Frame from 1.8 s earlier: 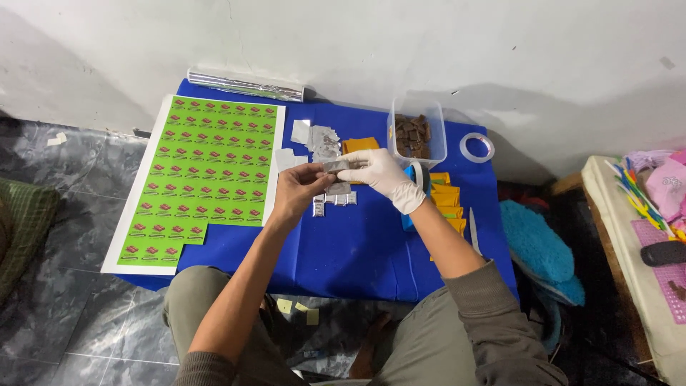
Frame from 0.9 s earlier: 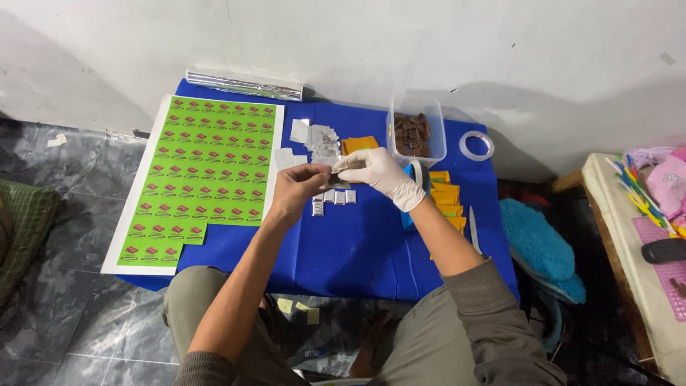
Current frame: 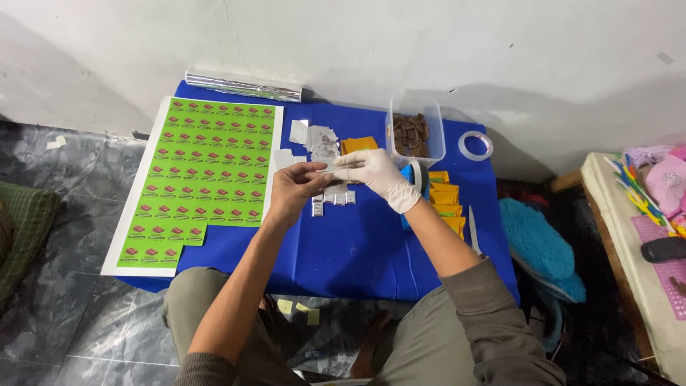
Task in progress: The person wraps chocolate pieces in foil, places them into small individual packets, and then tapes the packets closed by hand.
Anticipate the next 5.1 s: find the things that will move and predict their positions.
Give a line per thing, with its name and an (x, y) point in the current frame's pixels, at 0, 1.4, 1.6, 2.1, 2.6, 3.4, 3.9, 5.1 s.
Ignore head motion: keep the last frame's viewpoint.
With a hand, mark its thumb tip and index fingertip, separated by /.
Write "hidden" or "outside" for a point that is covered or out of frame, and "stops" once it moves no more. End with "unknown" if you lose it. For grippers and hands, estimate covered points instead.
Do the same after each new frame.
chocolate piece in silver foil: (331, 172) (335, 176) (334, 177) (335, 182) (334, 183) (335, 179) (334, 178) (335, 189)
left hand: (334, 179)/(326, 168) (337, 180)/(331, 178) (339, 182)/(329, 163) (340, 188)/(323, 153) (341, 190)/(324, 152) (337, 187)/(320, 153) (336, 182)/(318, 155) (335, 182)/(330, 174)
right hand: (332, 174)/(334, 160) (336, 167)/(339, 156) (334, 168)/(336, 156) (334, 174)/(337, 160) (326, 180)/(329, 167) (330, 171)/(339, 162) (333, 171)/(338, 161) (342, 195)/(341, 190)

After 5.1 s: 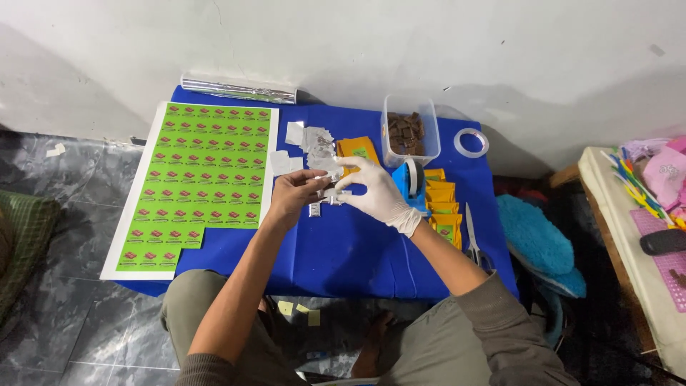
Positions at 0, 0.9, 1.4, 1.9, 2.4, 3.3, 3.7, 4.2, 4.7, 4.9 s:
left hand: (330, 181)/(325, 174) (341, 187)/(337, 178) (335, 185)/(334, 179) (337, 183)/(334, 179) (339, 189)/(335, 179) (339, 195)/(337, 184) (339, 196)/(336, 183) (338, 193)/(331, 180) stops
right hand: (337, 195)/(336, 190) (340, 185)/(340, 181) (339, 184)/(341, 180) (339, 179)/(342, 177) (341, 177)/(343, 174) (337, 181)/(339, 173) (335, 181)/(339, 175) (338, 171)/(339, 178) stops

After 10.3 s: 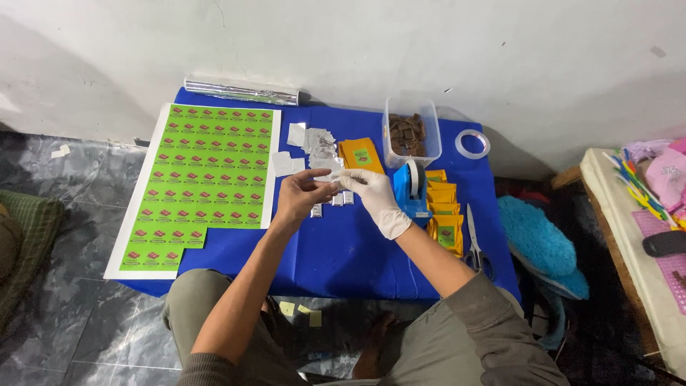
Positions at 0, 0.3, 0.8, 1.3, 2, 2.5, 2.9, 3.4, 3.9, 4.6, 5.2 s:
left hand: (340, 187)/(331, 173) (339, 190)/(332, 176) (340, 186)/(328, 170) (338, 184)/(327, 166) (340, 193)/(332, 167) (342, 192)/(330, 168) (340, 197)/(330, 172) stops

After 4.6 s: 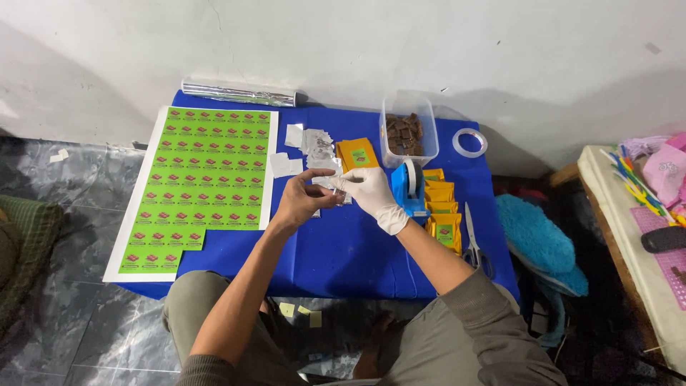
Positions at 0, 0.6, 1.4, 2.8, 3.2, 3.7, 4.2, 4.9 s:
chocolate piece in silver foil: (333, 184) (334, 184) (331, 177) (330, 177) (333, 178) (324, 173) (334, 181) (333, 173)
left hand: (341, 202)/(335, 175) (340, 199)/(332, 173) (335, 189)/(324, 165) (337, 187)/(331, 175) (338, 182)/(333, 177) (326, 170)/(323, 171) (345, 192)/(337, 181) (339, 192)/(333, 162)
right hand: (332, 178)/(334, 182) (333, 175)/(337, 178) (334, 166)/(327, 162) (330, 169)/(329, 170) (334, 174)/(334, 177) (325, 180)/(330, 179) (337, 175)/(338, 175) (340, 168)/(340, 168)

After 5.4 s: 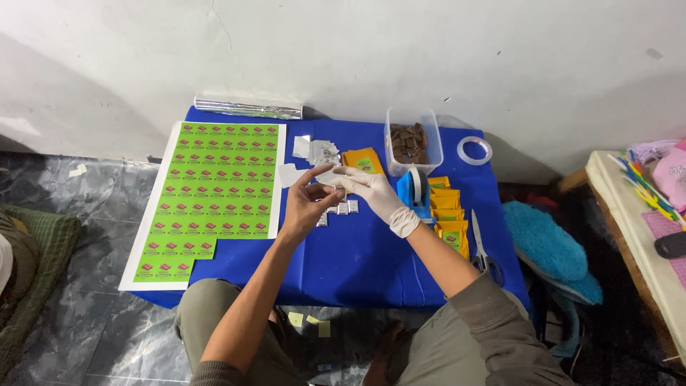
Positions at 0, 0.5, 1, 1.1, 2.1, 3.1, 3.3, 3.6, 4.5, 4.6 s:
chocolate piece in silver foil: (338, 188) (339, 189) (337, 190) (337, 190) (330, 206) (332, 218) stops
left hand: (346, 197)/(333, 166) (345, 196)/(340, 181) (344, 193)/(339, 186) (343, 192)/(338, 186) (333, 202)/(329, 200) (326, 202)/(321, 193) (326, 202)/(321, 194) (324, 201)/(320, 193) (320, 184)/(318, 179) (320, 184)/(319, 179)
right hand: (339, 180)/(330, 180) (338, 185)/(337, 181) (336, 184)/(337, 184) (337, 183)/(337, 184) (335, 198)/(337, 192) (337, 215)/(341, 207) (334, 216)/(340, 208) (337, 220)/(341, 211) (341, 171)/(345, 166) (340, 171)/(342, 168)

